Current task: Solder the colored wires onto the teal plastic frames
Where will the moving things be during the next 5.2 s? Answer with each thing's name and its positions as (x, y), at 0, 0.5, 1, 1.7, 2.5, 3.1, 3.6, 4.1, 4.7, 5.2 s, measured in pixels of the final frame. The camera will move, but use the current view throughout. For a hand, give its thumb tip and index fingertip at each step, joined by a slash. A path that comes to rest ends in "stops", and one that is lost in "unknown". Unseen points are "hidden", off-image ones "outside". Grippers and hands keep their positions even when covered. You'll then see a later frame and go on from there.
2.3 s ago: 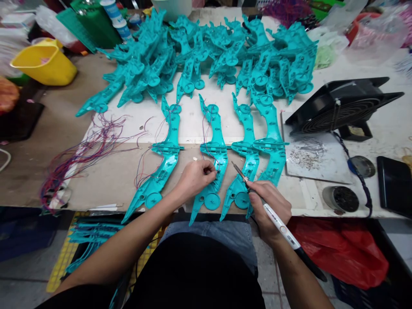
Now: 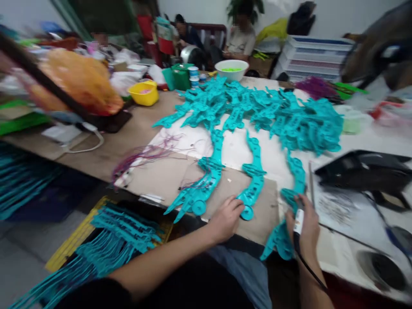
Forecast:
white soldering iron: (299, 220) (282, 206) (265, 193) (289, 201) (359, 235) (281, 197) (282, 218) (313, 252) (309, 249) (312, 251)
red and blue wire pair: hidden hidden (124, 146) (139, 67) (262, 189) (251, 184) (254, 178) (251, 176) stops
left hand: (237, 216)/(248, 210) (129, 144)/(128, 148) (122, 129)/(121, 132) (154, 43)/(159, 44) (239, 182)/(240, 184) (256, 201)/(252, 205) (258, 200)/(254, 202) (253, 198)/(251, 200) stops

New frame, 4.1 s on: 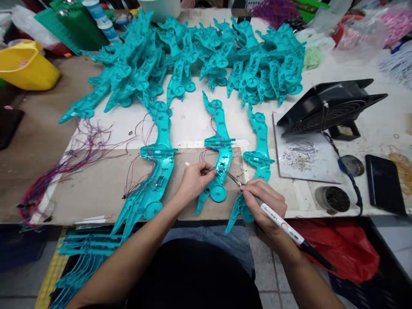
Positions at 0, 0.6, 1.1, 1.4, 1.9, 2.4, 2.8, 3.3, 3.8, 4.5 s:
white soldering iron: (277, 219) (273, 215) (276, 217) (270, 203) (240, 180) (242, 179) (278, 208) (275, 210) (277, 210) (274, 203)
left hand: (217, 171)/(215, 174) (217, 170)/(215, 174) (217, 170)/(214, 174) (217, 171)/(215, 174) (216, 171)/(215, 175) (220, 163)/(218, 166) stops
right hand: (245, 191)/(240, 190) (241, 191)/(235, 190) (243, 191)/(238, 190) (243, 183)/(239, 172) (222, 166)/(217, 155) (228, 164)/(225, 152) (251, 182)/(245, 180) (247, 182)/(241, 180) (249, 182)/(243, 180) (257, 187)/(262, 173)

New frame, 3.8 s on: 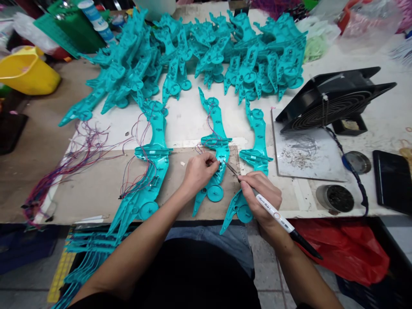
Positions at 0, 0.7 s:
right hand: (243, 181)/(237, 179) (253, 186)/(257, 171)

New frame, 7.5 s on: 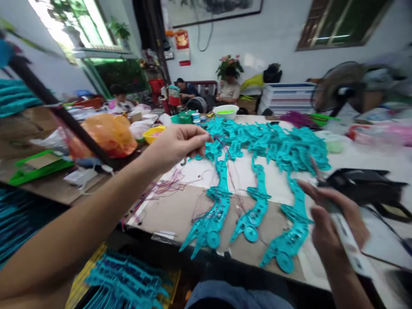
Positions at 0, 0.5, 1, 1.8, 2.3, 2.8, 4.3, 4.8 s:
white soldering iron: (342, 230) (378, 277) outside (332, 222) (339, 259) (329, 263) outside outside
red and blue wire pair: (225, 154) (295, 224) (292, 246) (288, 218) (294, 230) (295, 231) (299, 229) (298, 229)
left hand: (211, 137)/(210, 143) (280, 223)/(284, 213) (270, 223)/(272, 225) (286, 236)/(284, 246) (289, 240)/(291, 246) (294, 243)/(291, 246) (302, 245)/(297, 247) (302, 245)/(296, 247)
right hand: (305, 202)/(318, 183) (325, 238)/(334, 228) (321, 258)/(323, 251) (314, 208)/(303, 200) (307, 235)/(308, 226) (302, 241)/(302, 232) (336, 288)/(331, 279) (332, 290)/(326, 279)

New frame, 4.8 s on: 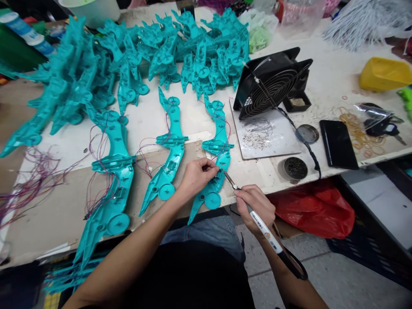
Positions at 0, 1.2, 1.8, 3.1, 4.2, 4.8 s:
white soldering iron: (263, 227) (240, 189) (267, 232) (258, 235) (253, 209) (237, 171)
left hand: (220, 167)/(217, 171) (217, 172)/(217, 170) (212, 177)/(211, 179) (210, 178)/(211, 180) (210, 179)/(210, 181) (218, 179)/(220, 166)
right hand: (239, 198)/(232, 193) (223, 171)/(217, 163) (236, 203)/(231, 196) (235, 207)/(227, 200) (239, 187)/(239, 176) (230, 162)/(234, 145)

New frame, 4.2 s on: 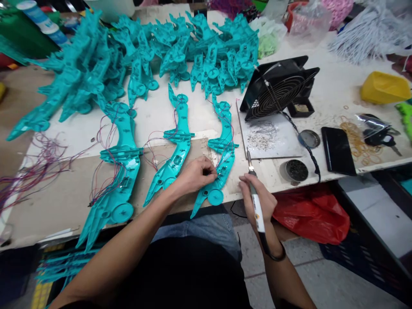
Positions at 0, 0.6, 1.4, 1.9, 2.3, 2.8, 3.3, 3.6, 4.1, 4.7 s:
white soldering iron: (256, 206) (242, 170) (194, 160) (200, 161) (154, 180) (143, 185) (121, 174) (124, 174) (116, 172) (121, 185)
teal plastic frame: (123, 159) (123, 159) (123, 159) (123, 159) (123, 159) (123, 159) (112, 155) (107, 156) (104, 153) (108, 150)
teal plastic frame: (127, 154) (127, 154) (127, 154) (127, 154) (127, 154) (127, 154) (110, 151) (105, 152) (101, 149) (106, 146)
teal plastic frame: (183, 136) (183, 136) (183, 136) (182, 134) (135, 149) (128, 151) (109, 148) (103, 149) (98, 146) (104, 142)
teal plastic frame: (227, 146) (225, 148) (179, 134) (185, 131) (138, 147) (128, 151) (104, 146) (98, 146) (93, 144) (98, 140)
left hand: (215, 176)/(215, 178) (222, 176)/(225, 164) (170, 143)/(163, 139) (180, 154)/(178, 141) (126, 170)/(121, 150) (124, 170)/(130, 163) unknown
right hand: (243, 185)/(244, 174) (234, 161)/(240, 144) (187, 152)/(195, 133) (183, 154)/(203, 134) (136, 171)/(157, 147) (120, 176)/(142, 151) (100, 171)/(119, 143) (105, 170)/(120, 142) (96, 168)/(99, 135) (102, 174)/(117, 151)

